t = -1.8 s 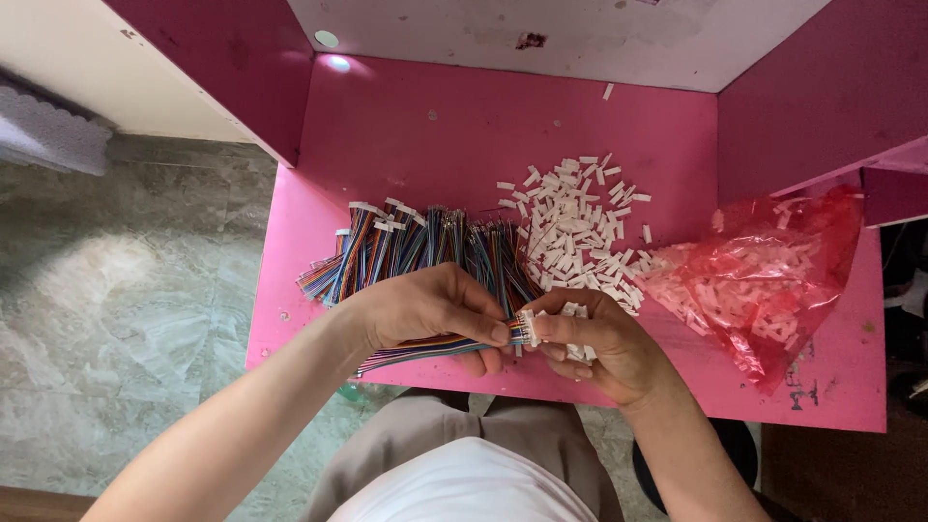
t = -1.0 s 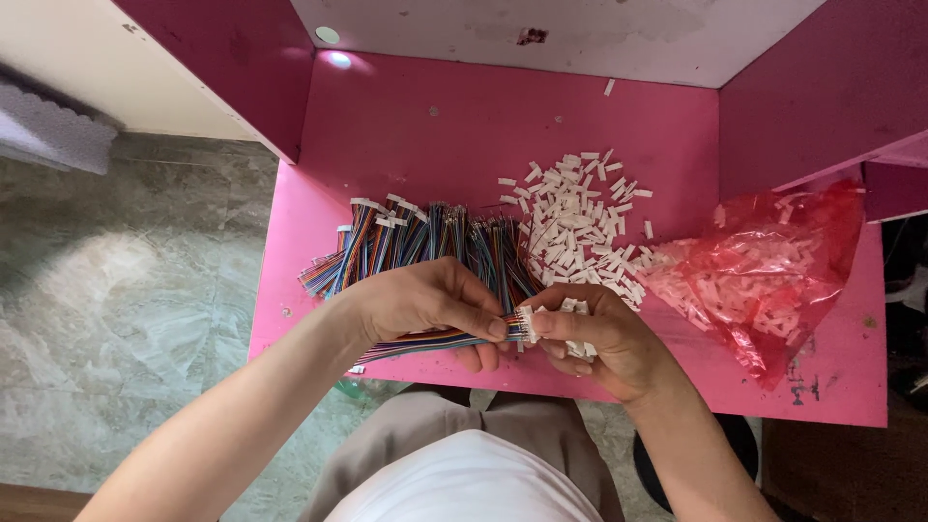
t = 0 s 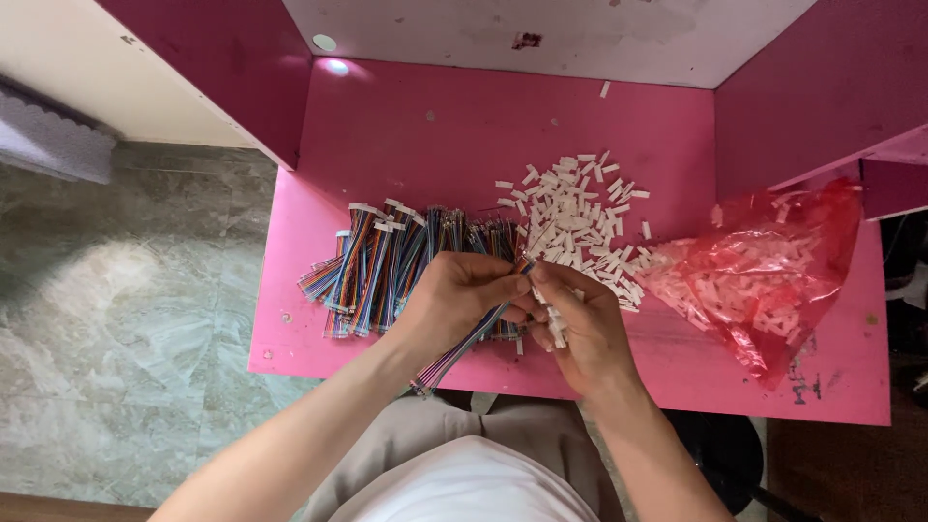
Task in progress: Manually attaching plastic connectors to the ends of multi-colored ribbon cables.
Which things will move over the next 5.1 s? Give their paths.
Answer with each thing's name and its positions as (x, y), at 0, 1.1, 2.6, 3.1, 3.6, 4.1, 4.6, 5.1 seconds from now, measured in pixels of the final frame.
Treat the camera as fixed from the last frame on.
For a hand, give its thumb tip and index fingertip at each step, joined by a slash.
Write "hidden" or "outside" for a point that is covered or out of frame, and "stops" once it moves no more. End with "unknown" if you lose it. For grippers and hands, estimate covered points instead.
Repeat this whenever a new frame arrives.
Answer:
multi-colored ribbon cable: (473, 332) (479, 344) (469, 348) (466, 323) (466, 342) (460, 334) (458, 331) (445, 332)
handful of white plastic connectors: (555, 322) (563, 310) (557, 313) (561, 318) (562, 337) (568, 331) (581, 324) (591, 326)
left hand: (527, 283)/(532, 282) (535, 289)/(540, 289) (531, 292)/(542, 293) (525, 283)/(533, 282) (523, 323)/(531, 321) (517, 311)/(528, 309) (523, 313)/(534, 309) (517, 321)/(525, 322)
right hand: (544, 273)/(531, 277) (544, 257)/(542, 276) (539, 270)/(530, 276) (563, 257)/(542, 286) (552, 299)/(538, 302) (533, 334)/(525, 328) (549, 307)/(538, 285) (559, 308)/(540, 287)

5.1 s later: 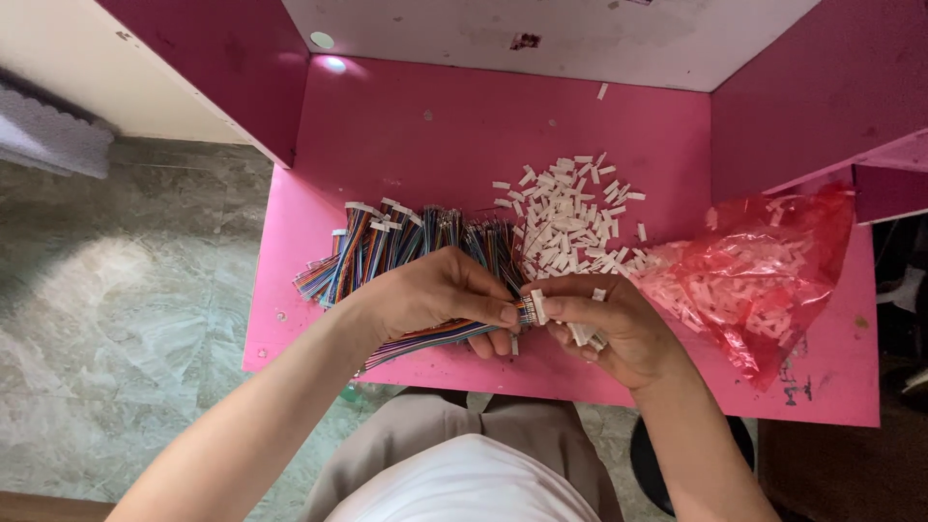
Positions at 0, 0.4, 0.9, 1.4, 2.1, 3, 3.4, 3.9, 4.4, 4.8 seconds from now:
multi-colored ribbon cable: (441, 334) (441, 336) (439, 337) (447, 342) (445, 335) (448, 339) (446, 346) (442, 328) (441, 297) (445, 290)
handful of white plastic connectors: (586, 328) (584, 334) (582, 338) (580, 337) (559, 332) (562, 342) (567, 339) (563, 336) (568, 344) (569, 340)
white plastic connector: (538, 306) (535, 312) (527, 314) (530, 313) (515, 323) (514, 321) (518, 320) (515, 318) (530, 303) (529, 300)
left hand: (512, 323)/(520, 323) (513, 330)/(519, 331) (511, 329)/(516, 329) (521, 329)/(519, 330) (495, 327)/(502, 339) (489, 314)/(490, 337) (493, 318)/(499, 325) (502, 310)/(493, 327) (514, 318)/(507, 317) (505, 319)/(497, 321)
right hand: (554, 309)/(535, 289) (551, 317)/(531, 296) (543, 320)/(530, 299) (538, 321)/(534, 307) (518, 331)/(513, 316) (518, 329)/(515, 316) (523, 328)/(519, 314) (521, 327)/(517, 312) (542, 312)/(534, 302) (540, 308)/(534, 298)

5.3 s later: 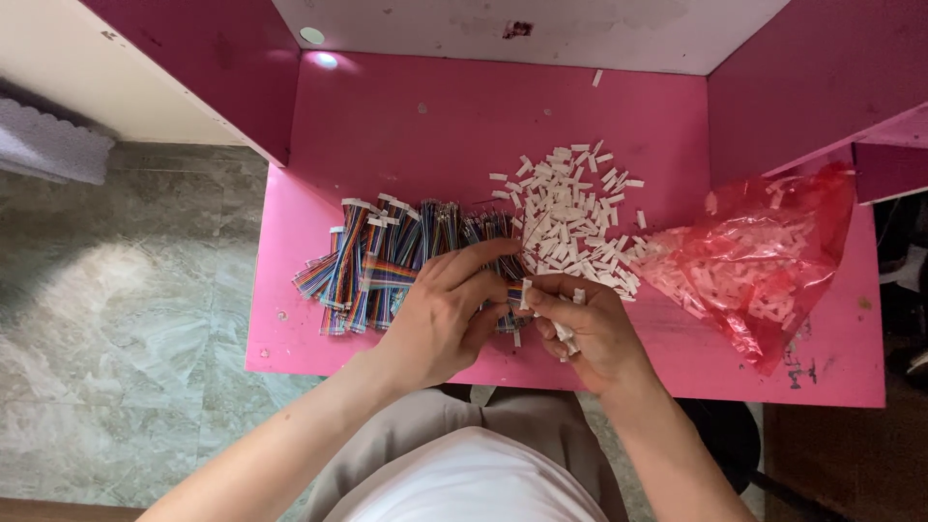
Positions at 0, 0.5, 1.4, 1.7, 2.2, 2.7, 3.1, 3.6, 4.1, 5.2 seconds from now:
multi-colored ribbon cable: (441, 284) (442, 294) (340, 243) (340, 243) (340, 243) (340, 243) (329, 218) (324, 187) (290, 73) (277, 59)
multi-colored ribbon cable: hidden hidden hidden hidden (493, 250) (538, 259) (562, 260) (558, 248) (563, 223) (514, 242)
handful of white plastic connectors: (567, 329) (564, 329) (554, 323) (497, 330) (558, 320) (590, 326) (631, 333) (619, 330) (609, 318) (554, 329)
white plastic connector: (525, 293) (523, 291) (349, 182) (349, 182) (349, 182) (349, 182) (329, 168) (330, 144) (302, 24) hidden
bunch of ribbon cables with white connectors: (358, 262) (358, 262) (358, 262) (358, 262) (358, 262) (358, 262) (351, 239) (353, 199) (341, 94) (334, 106)
left hand: (507, 302)/(501, 303) (510, 303)/(503, 306) (447, 316)/(428, 299) (454, 293)/(446, 302) (445, 282)/(425, 248) (470, 270)/(458, 242) (363, 249)/(342, 206) (350, 249)/(334, 186) (364, 142)/(353, 108) (413, 279)/(422, 256)
right hand: (533, 296)/(528, 287) (529, 293)/(525, 285) (540, 283)/(528, 281) (471, 282)/(464, 306) (535, 286)/(536, 296) (565, 283)/(569, 304) (611, 294)/(599, 310) (607, 290)/(595, 293) (591, 273)/(580, 284) (530, 289)/(521, 299)

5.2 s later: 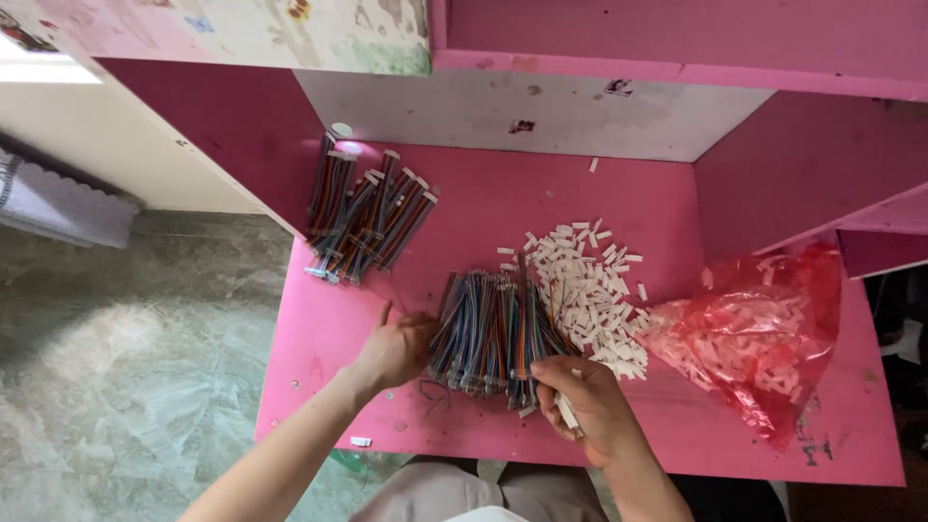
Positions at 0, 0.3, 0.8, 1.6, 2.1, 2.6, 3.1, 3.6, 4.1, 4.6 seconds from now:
multi-colored ribbon cable: (525, 322) (505, 310) (494, 337) (484, 401) (464, 400) (470, 403) (469, 403) (445, 406) (439, 398) (437, 401)
handful of white plastic connectors: (567, 407) (551, 408) (552, 428) (566, 383) (560, 386) (554, 393) (569, 398) (576, 391) (579, 392) (574, 386)
white plastic connector: hidden hidden hidden hidden hidden (529, 361) (540, 377) (527, 384) stops
left hand: (428, 351)/(437, 328) (506, 371)/(513, 353) (489, 307)/(504, 311) (535, 360)/(535, 368) (507, 362)/(514, 367) (515, 382)/(529, 382) (523, 396)/(529, 390) (512, 410)/(513, 407) (509, 408)/(509, 403) (501, 411)/(501, 411)
right hand: (542, 368)/(534, 377) (524, 375)/(520, 384) (516, 409)/(517, 419) (536, 325)/(547, 361) (557, 339)/(527, 329) (538, 362)/(517, 351) (550, 365)/(523, 359) (542, 382)/(524, 369) (543, 385)/(526, 362) (535, 391)/(525, 370)

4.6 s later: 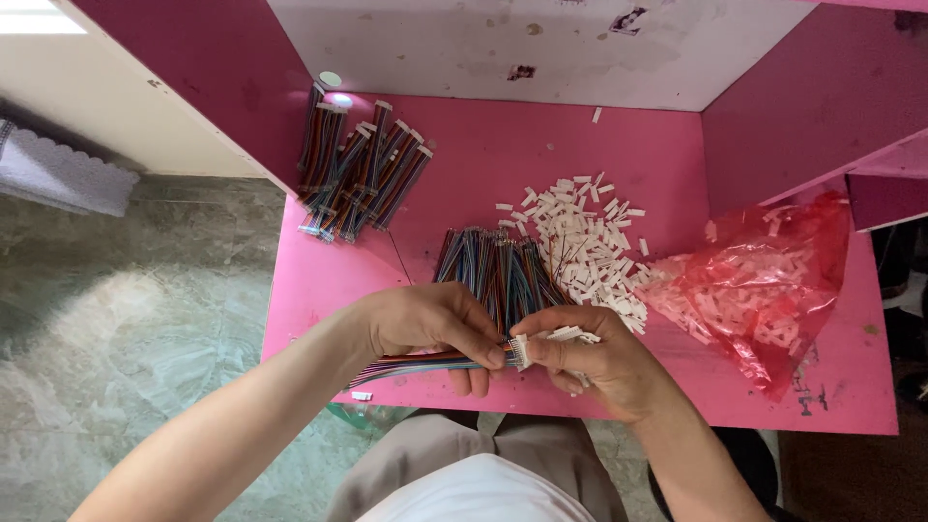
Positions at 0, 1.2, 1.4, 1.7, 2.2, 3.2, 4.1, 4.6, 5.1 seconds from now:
handful of white plastic connectors: (571, 347) (552, 353) (546, 348) (541, 350) (557, 348) (572, 359) stops
left hand: (495, 370)/(496, 371) (495, 371)/(497, 377) (496, 366)/(492, 379) (490, 370)/(489, 378) (487, 348)/(496, 349) (498, 335)/(508, 331) (498, 328)/(497, 330) (503, 333)/(503, 337) (498, 331)/(494, 334)
right hand: (530, 351)/(521, 331) (522, 368)/(517, 353) (519, 362)/(513, 348) (509, 366)/(505, 354) (514, 350)/(508, 332) (529, 348)/(518, 324) stops

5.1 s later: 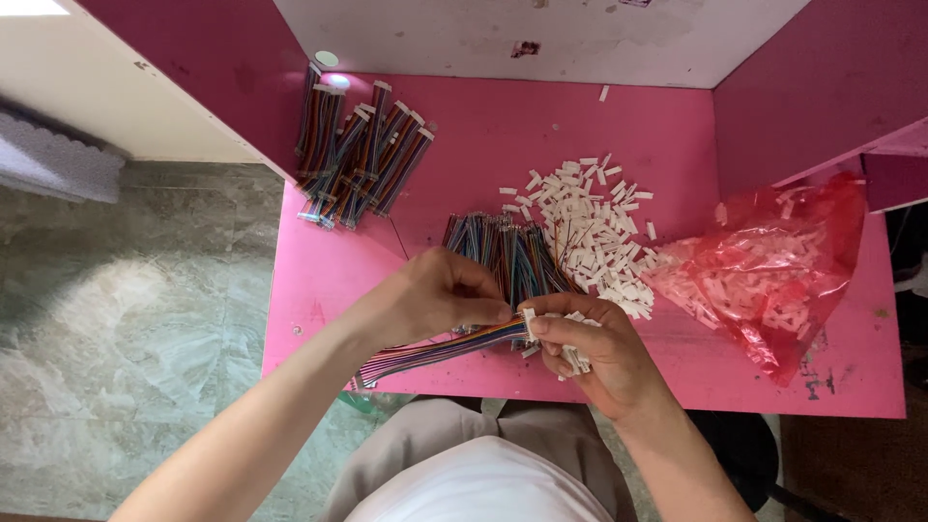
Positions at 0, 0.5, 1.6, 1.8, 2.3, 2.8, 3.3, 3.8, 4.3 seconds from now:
multi-colored ribbon cable: (439, 348) (444, 345) (442, 343) (439, 330) (440, 321) (435, 324) (447, 307) (452, 297) (458, 306)
handful of white plastic connectors: (577, 342) (573, 343) (556, 323) (556, 323) (559, 322) (554, 324) (579, 335) (577, 332) (572, 337)
white plastic connector: (529, 323) (525, 325) (520, 325) (521, 323) (523, 321) (518, 325) (533, 308) (536, 303) (530, 308)
left hand: (501, 316)/(497, 319) (507, 319)/(507, 316) (495, 328)/(492, 344) (500, 326)/(501, 337) (496, 328)/(466, 348) (499, 333)/(468, 349) (514, 322)/(507, 307) (521, 316)/(510, 313) (514, 319)/(499, 317)
right hand: (537, 332)/(525, 309) (532, 332)/(524, 311) (522, 335)/(518, 321) (523, 332)/(518, 318) (527, 327)/(523, 315) (522, 332)/(518, 317) (546, 316)/(535, 298) stops

